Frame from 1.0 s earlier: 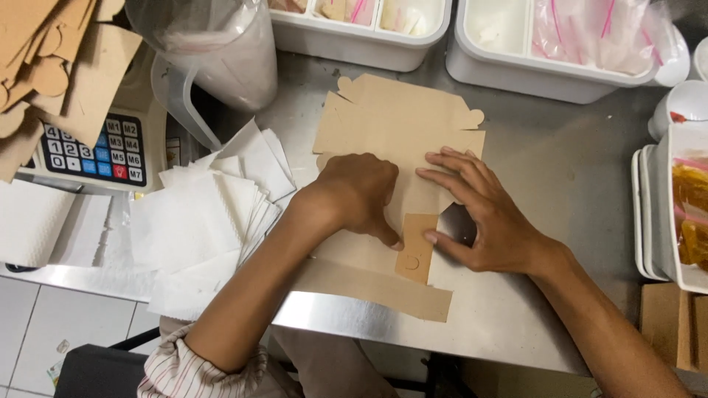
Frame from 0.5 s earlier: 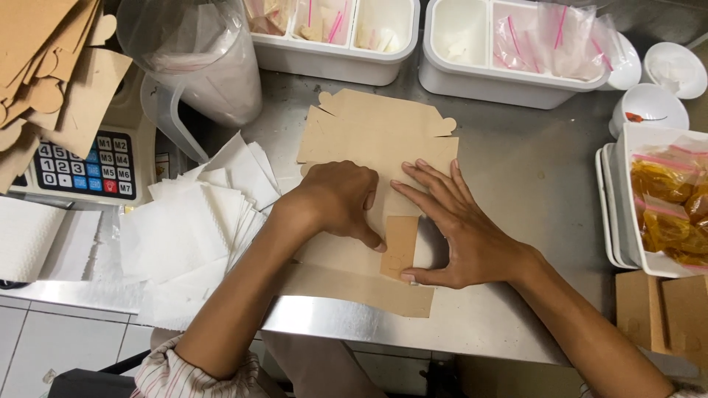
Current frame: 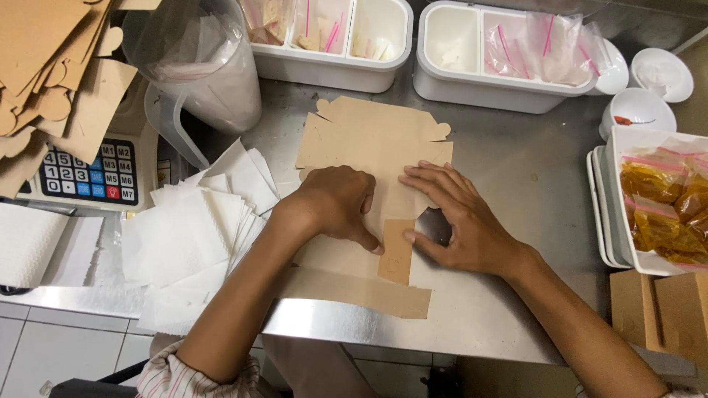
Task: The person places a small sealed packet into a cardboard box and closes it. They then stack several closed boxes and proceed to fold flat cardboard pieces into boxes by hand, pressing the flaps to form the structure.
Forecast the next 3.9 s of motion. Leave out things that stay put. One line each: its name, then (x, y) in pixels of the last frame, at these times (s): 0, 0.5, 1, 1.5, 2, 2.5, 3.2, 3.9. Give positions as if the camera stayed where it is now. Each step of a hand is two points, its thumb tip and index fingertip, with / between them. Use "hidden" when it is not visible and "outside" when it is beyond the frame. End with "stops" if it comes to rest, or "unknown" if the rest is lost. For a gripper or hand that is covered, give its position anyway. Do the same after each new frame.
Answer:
flat brown cardboard box blank: (378, 207) (375, 207) (376, 209) (376, 210) (373, 209) (386, 214) (403, 219) (404, 219)
left hand: (371, 250)/(360, 217) (369, 248)/(360, 215) (372, 249)/(361, 215) (372, 249)/(362, 217) (333, 212)/(318, 194) (336, 197)/(319, 223) (349, 231)/(353, 208) (356, 232)/(359, 205)
right hand: (407, 239)/(399, 182) (398, 274)/(393, 188) (403, 257)/(397, 187) (403, 285)/(391, 197) (426, 218)/(401, 203) (450, 200)/(420, 198) (397, 249)/(372, 245) (400, 250)/(372, 246)

